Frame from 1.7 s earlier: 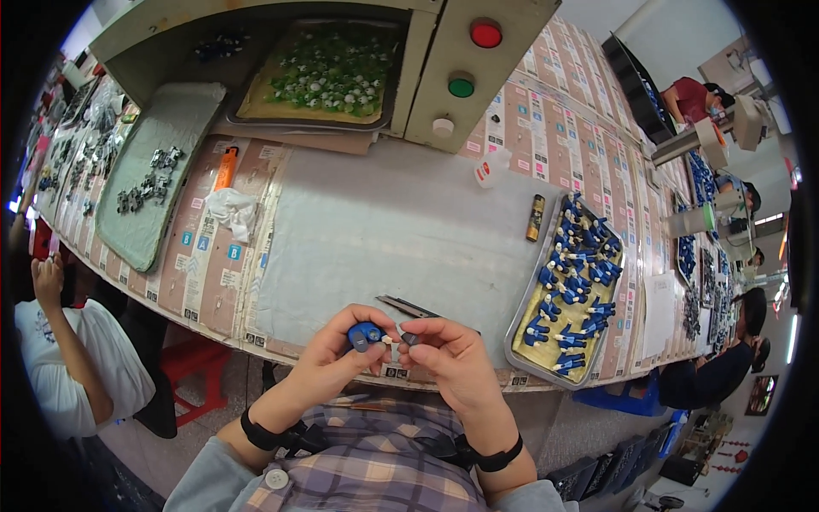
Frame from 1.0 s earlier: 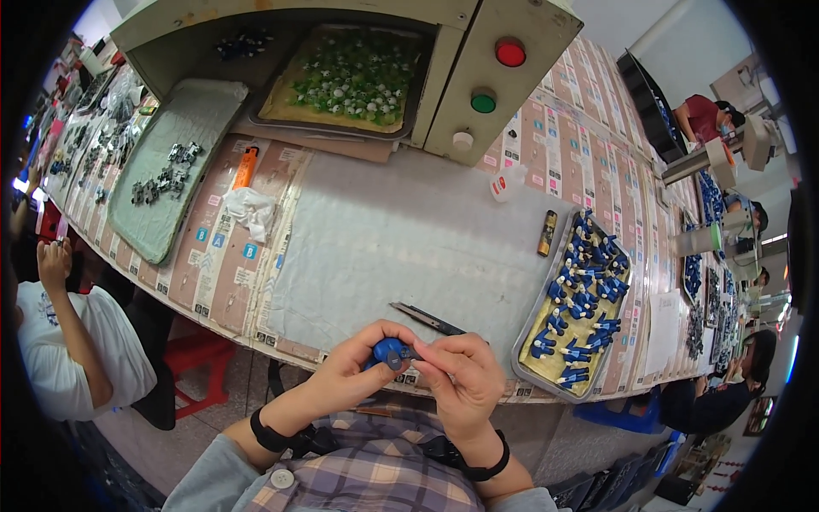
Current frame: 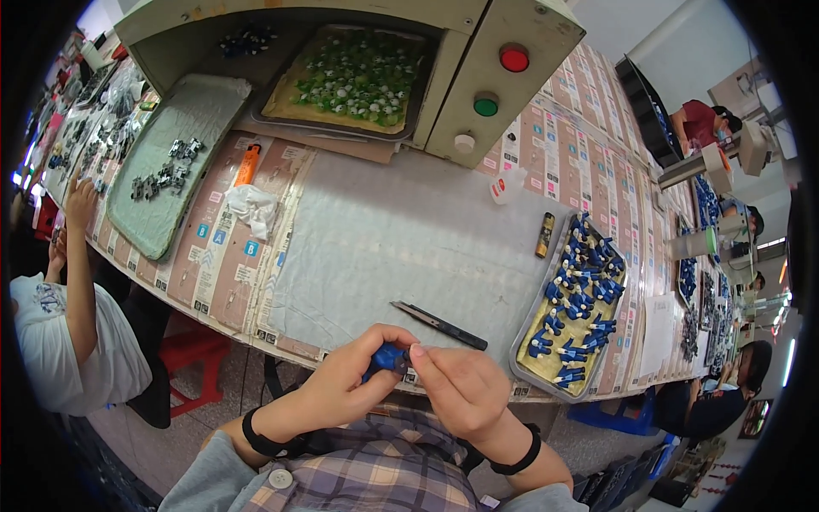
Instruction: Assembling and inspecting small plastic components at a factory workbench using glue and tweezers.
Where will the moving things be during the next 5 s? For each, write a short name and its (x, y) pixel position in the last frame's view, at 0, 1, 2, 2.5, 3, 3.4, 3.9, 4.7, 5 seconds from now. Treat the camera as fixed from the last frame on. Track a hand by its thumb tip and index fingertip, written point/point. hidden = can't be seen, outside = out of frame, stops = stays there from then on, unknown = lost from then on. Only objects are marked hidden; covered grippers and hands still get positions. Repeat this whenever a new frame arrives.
blue plastic toy figure: (388, 358) (398, 379) (388, 378) (389, 390) (403, 380) (413, 373) (408, 384) (403, 399) (404, 398)
left hand: (391, 371)/(409, 345) (391, 393)/(421, 348) (412, 417)/(415, 325) (418, 413)/(424, 341) (418, 402)/(445, 328) (432, 404)/(447, 331) (432, 406)/(444, 353) (429, 413)/(429, 383) (428, 412)/(430, 386)
right hand: (431, 374)/(424, 346) (429, 397)/(422, 373) (414, 400)/(418, 389) (419, 406)/(416, 389) (406, 385)/(399, 365) (426, 374)/(396, 355) (427, 380)/(392, 371) (444, 381)/(424, 381) (448, 382)/(426, 382)

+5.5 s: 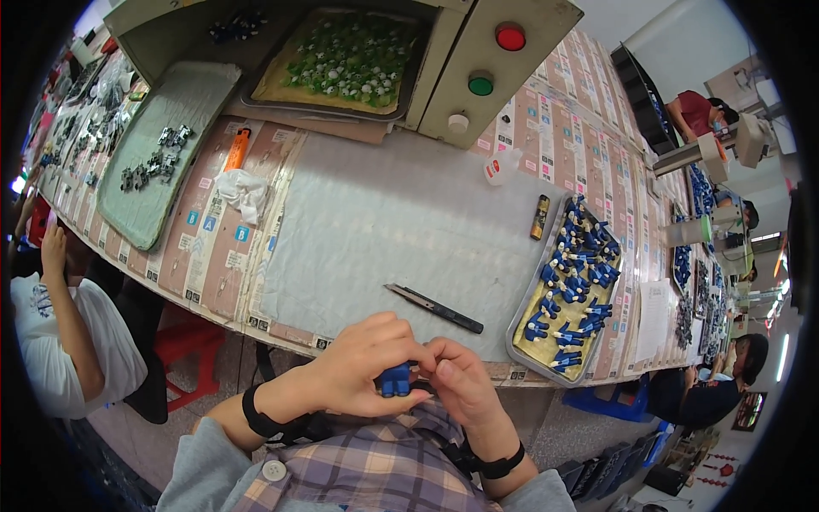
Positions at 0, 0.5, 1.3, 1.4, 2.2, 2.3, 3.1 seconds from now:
blue plastic toy figure: (395, 379) (385, 331) (342, 287) (335, 284) (381, 267) (378, 268) (308, 299)
left hand: (422, 394)/(425, 368) (368, 335)/(408, 335) (319, 284)/(358, 293) (316, 280)/(352, 289) (395, 278)/(382, 234) (397, 276)/(383, 232) (236, 301)/(237, 294)
right hand: (442, 362)/(423, 363) (388, 362)/(411, 297) (584, 216)/(596, 184) (601, 145)/(601, 130) (581, 125)/(578, 117) (589, 130)/(587, 123) (308, 298)/(297, 278)

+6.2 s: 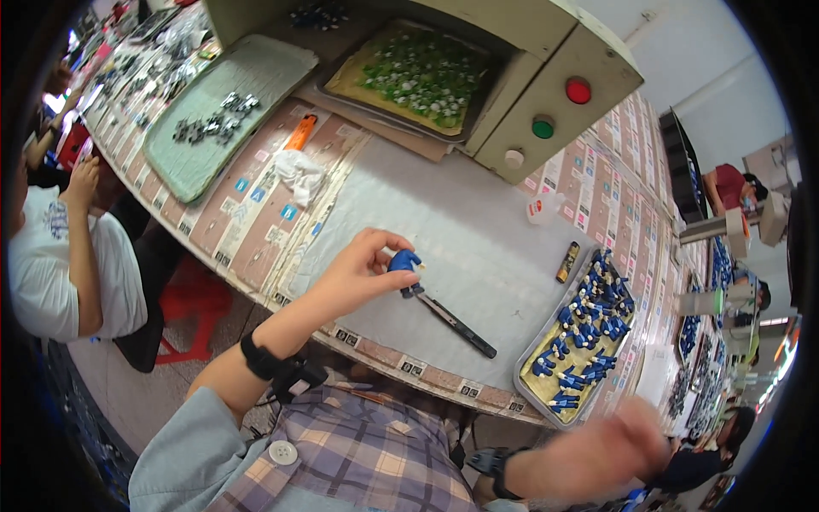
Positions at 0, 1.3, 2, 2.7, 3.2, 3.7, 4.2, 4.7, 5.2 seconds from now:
blue plastic toy figure: (404, 266) (404, 339) hidden hidden hidden hidden hidden hidden hidden
left hand: (413, 282)/(409, 254) (420, 386)/(434, 322) (553, 394)/(590, 369) (501, 389)/(517, 374) (477, 384)/(478, 371) (468, 377)/(471, 368) (464, 370)/(478, 351) (456, 348)/(464, 321) (443, 338)/(448, 311)
right hand: (629, 451)/(632, 411) (424, 376)/(429, 364) (597, 422)/(571, 417) (490, 386)/(497, 366) (475, 379)/(478, 360) (463, 382)/(463, 358) (453, 377)/(445, 360) (457, 352)/(447, 336) (447, 338)/(437, 325)

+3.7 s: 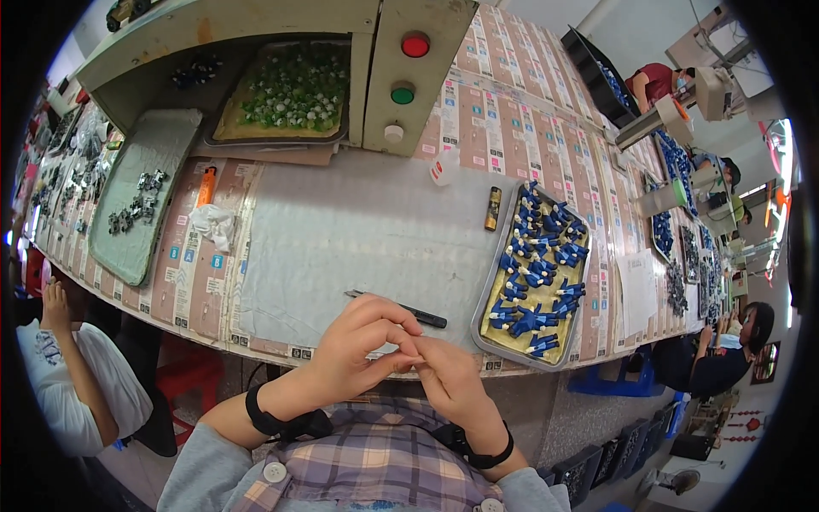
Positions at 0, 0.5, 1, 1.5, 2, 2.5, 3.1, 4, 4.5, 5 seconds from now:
left hand: (414, 358)/(411, 348) (408, 351)/(410, 331) (397, 333)/(397, 305) (381, 327)/(379, 300) (372, 319)/(374, 300) (416, 342)/(410, 284) (383, 334)/(388, 326) (404, 342)/(399, 332) (398, 344)/(409, 329) (391, 346)/(385, 334)
right hand: (416, 363)/(406, 341) (407, 360)/(393, 347) (408, 335)/(393, 323) (394, 325)/(381, 316) (378, 315)/(369, 304) (398, 299)/(401, 266) (394, 326)/(388, 309) (409, 343)/(402, 331) (408, 343)/(399, 337) (401, 343)/(383, 326)

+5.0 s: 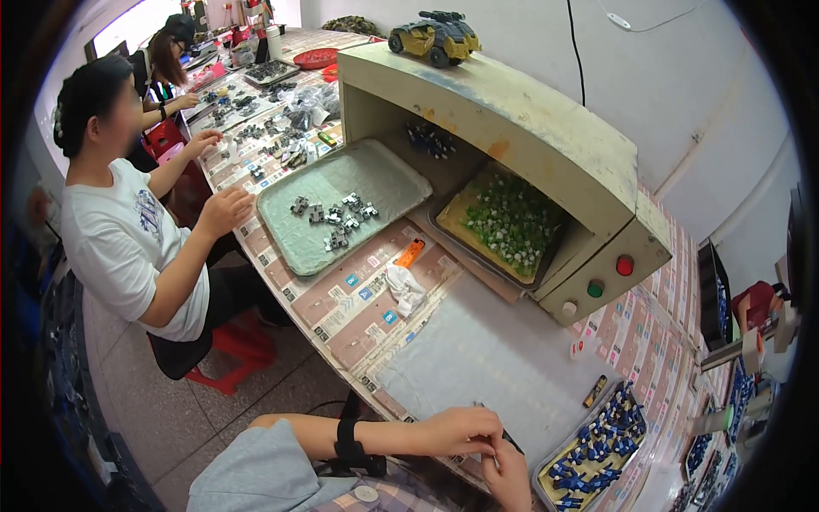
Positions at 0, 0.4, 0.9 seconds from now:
left hand: (489, 453)/(492, 442) (471, 451)/(476, 446) (458, 423)/(470, 416)
right hand: (487, 454)/(483, 436) (467, 458)/(469, 450) (496, 434)/(512, 429)

